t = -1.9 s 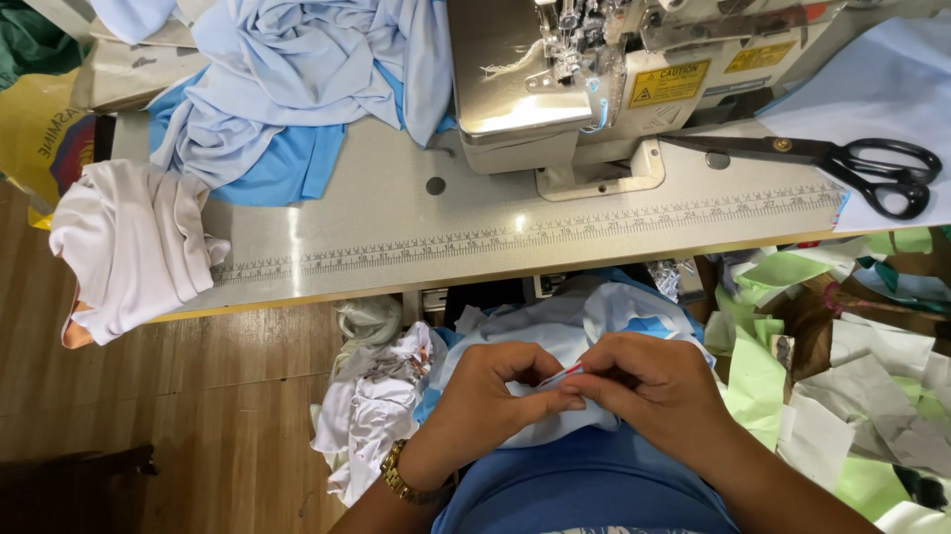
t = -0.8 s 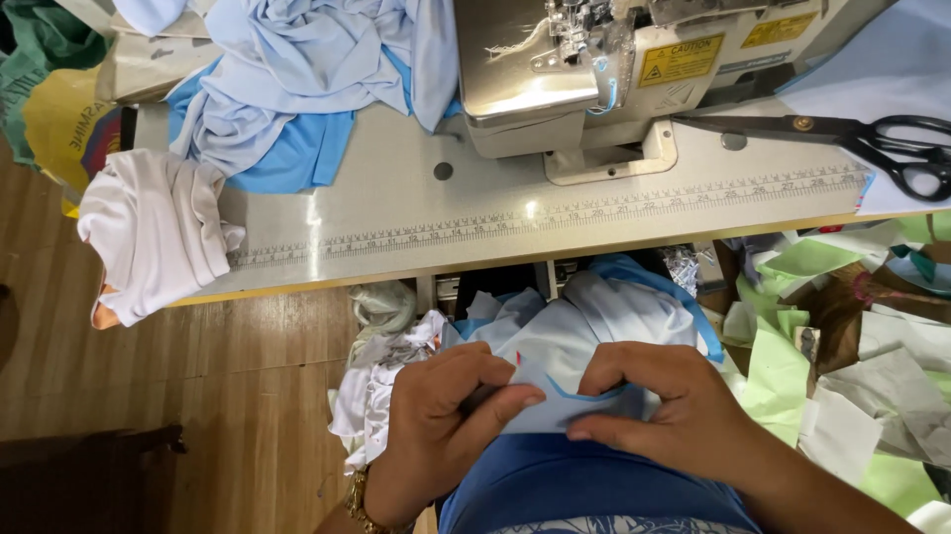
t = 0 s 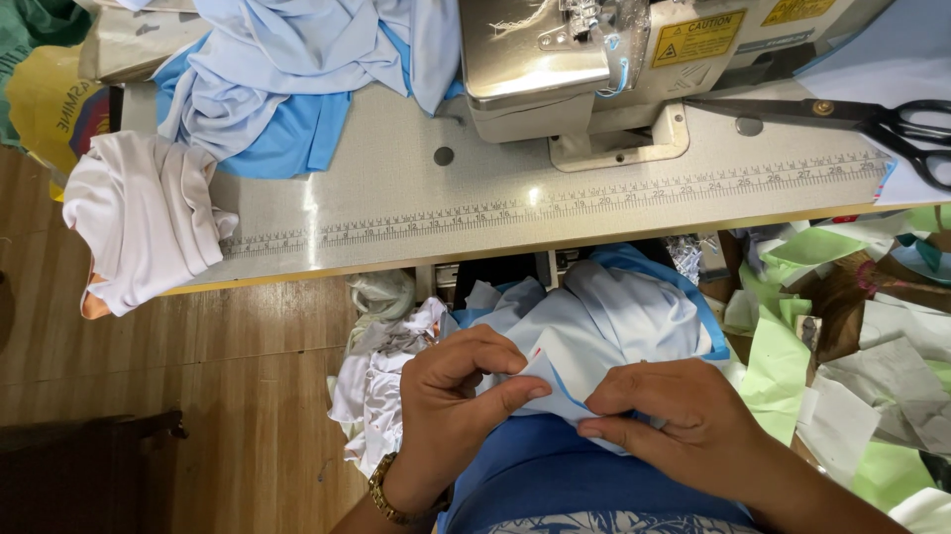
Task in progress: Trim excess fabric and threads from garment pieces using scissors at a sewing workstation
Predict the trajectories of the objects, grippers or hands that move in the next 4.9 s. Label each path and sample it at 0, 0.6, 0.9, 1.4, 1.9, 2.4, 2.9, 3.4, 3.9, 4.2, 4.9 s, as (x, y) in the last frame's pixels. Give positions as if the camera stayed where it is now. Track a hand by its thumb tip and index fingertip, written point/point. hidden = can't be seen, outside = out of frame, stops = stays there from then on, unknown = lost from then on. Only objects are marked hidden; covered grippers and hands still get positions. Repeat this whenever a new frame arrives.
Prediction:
light blue garment with bright blue inner side: (587, 338) (587, 335) (585, 339) (587, 335) (584, 335) (576, 328) (584, 321) (596, 333) (574, 315) (543, 247) (531, 210)
left hand: (549, 385)/(527, 383) (551, 382)/(539, 380) (562, 375)/(544, 374) (570, 375)/(552, 373) (575, 360)/(558, 339) (597, 407)/(603, 370) (597, 383)/(610, 357) (597, 360)/(595, 349) (540, 261)/(542, 245) (525, 84)/(534, 83) (515, 40)/(548, 39)
right hand: (583, 431)/(590, 421) (588, 417)/(594, 408) (587, 423)/(594, 410) (590, 422)/(589, 409) (594, 416)/(596, 408) (612, 402)/(607, 395) (616, 391)/(613, 381) (609, 390)/(615, 314) (606, 247)/(615, 244) (595, 89)/(607, 86) (587, 66)/(613, 82)

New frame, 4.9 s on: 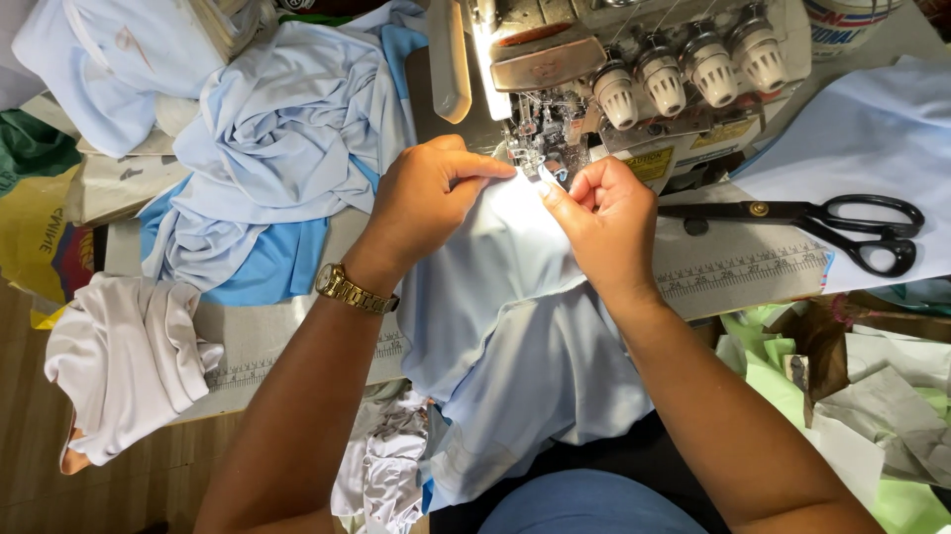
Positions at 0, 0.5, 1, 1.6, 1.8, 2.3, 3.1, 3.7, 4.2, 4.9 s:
light blue garment with bright blue inner side: (513, 319) (505, 319) (498, 309) (494, 299) (497, 305) (526, 308) (444, 308) (440, 311) (435, 310) (466, 305)
black tailor's scissors: (792, 214) (792, 214) (792, 214) (792, 214) (792, 214) (792, 214) (792, 214) (822, 211) stops
left hand: (480, 174)/(510, 171) (519, 233)/(501, 183) (511, 199)/(502, 153) (507, 180)/(480, 143) (507, 178)/(475, 149) (521, 413)/(526, 373) (428, 289)/(399, 267) (538, 368)/(532, 373) (435, 355)/(437, 340) (433, 337)/(429, 333)
right hand: (549, 185)/(574, 196) (558, 288)/(558, 312) (555, 263)/(564, 291) (553, 233)/(565, 266) (559, 238)/(565, 265) (544, 441)/(526, 422) (656, 345)/(655, 308) (800, 230)/(801, 199) (527, 301)/(541, 290) (581, 295)/(573, 297)

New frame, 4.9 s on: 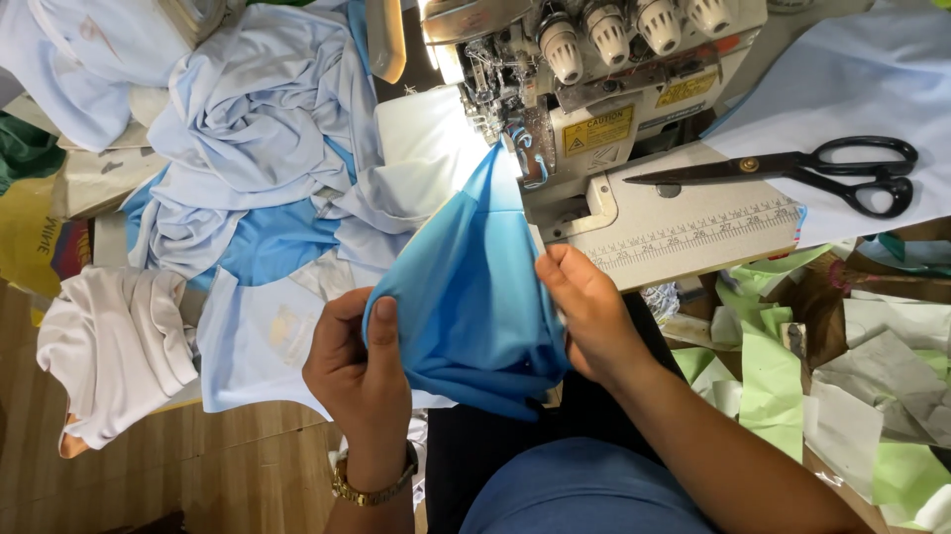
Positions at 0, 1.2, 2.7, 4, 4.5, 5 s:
light blue garment with bright blue inner side: (423, 274) (416, 271) (443, 249) (362, 235) (356, 250) (361, 237)
left hand: (384, 304)/(383, 301) (524, 353)/(538, 337) (456, 265)/(403, 236) (518, 370)/(494, 352) (431, 362)/(431, 344) (331, 338)/(323, 334)
right hand: (542, 261)/(536, 265) (542, 320)/(542, 331) (538, 277)/(541, 284) (523, 368)/(546, 366) (530, 359)/(531, 346) (535, 360)/(556, 367)

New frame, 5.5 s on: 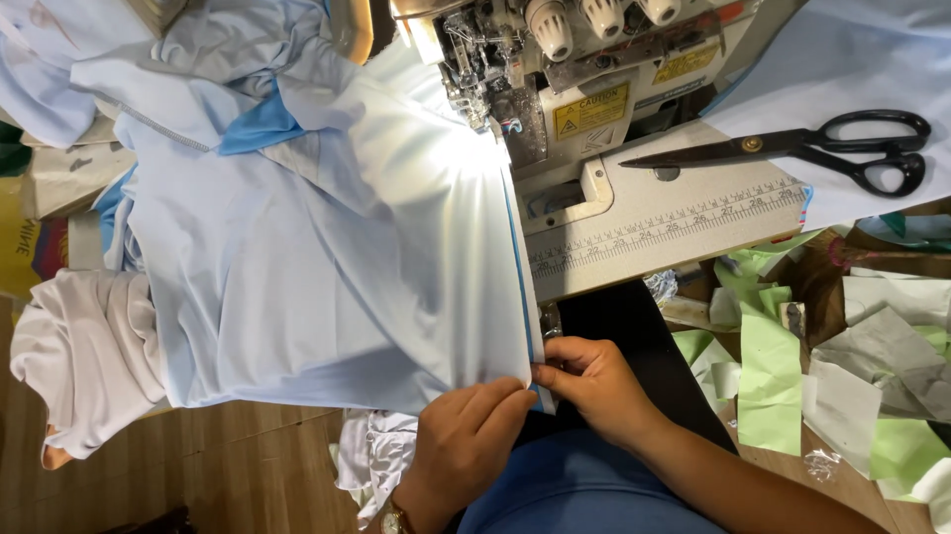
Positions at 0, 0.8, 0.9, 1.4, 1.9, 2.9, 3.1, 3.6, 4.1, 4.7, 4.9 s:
light blue garment with bright blue inner side: (342, 245) (339, 243) (336, 242) (340, 252) (333, 244) (334, 220) (359, 247) (342, 223) (327, 238) (330, 236) (315, 242)
left hand: (528, 403)/(532, 399) (534, 391)/(535, 395) (510, 335)/(511, 316) (463, 202)/(451, 145) (450, 171)/(442, 107) (357, 261)/(311, 235) (323, 217)/(283, 195) (306, 243)/(282, 221) (484, 356)/(484, 353) (410, 299)/(409, 301) (352, 186)/(361, 183)
right hand: (529, 372)/(519, 361) (535, 363)/(543, 371) (534, 360)/(545, 371) (554, 381)/(561, 385) (535, 344)/(544, 353) (491, 308)/(481, 308) (513, 315)/(492, 321) (506, 328)/(518, 348) (526, 343)/(507, 345) (506, 352)/(505, 346) (488, 361)/(476, 346)

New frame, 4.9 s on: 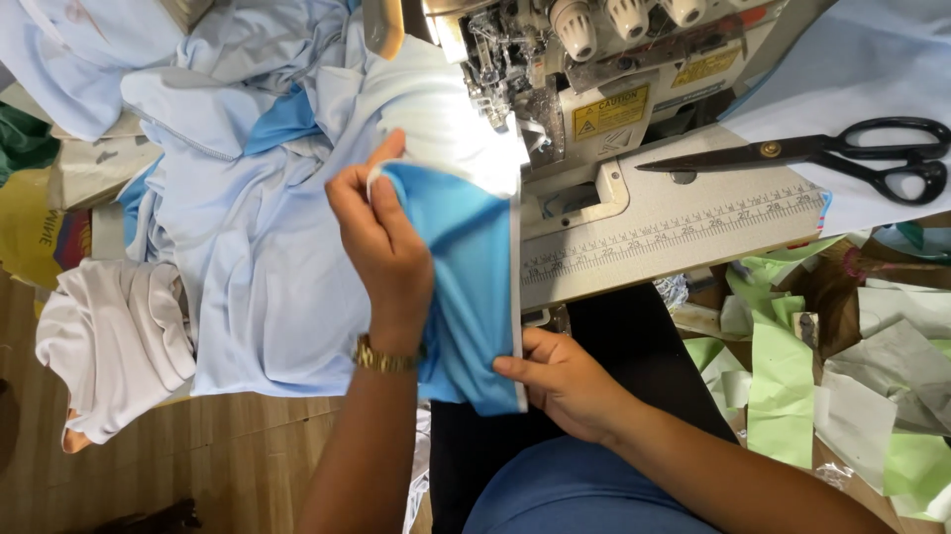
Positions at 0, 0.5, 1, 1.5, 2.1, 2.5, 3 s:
light blue garment with bright blue inner side: (334, 237) (354, 233) (363, 232) (371, 226) (355, 256) (314, 297) (284, 338)
left hand: (375, 183)/(382, 181) (468, 364)/(462, 337) (504, 375)/(504, 365) (521, 383)/(531, 369) (443, 424)/(450, 421) (409, 483)/(405, 488) outside/(334, 531)
right hand: (500, 361)/(488, 346) (515, 373)/(510, 344) (518, 381)/(515, 351) (523, 383)/(519, 350) (501, 443)/(498, 424) (427, 516)/(413, 495) outside

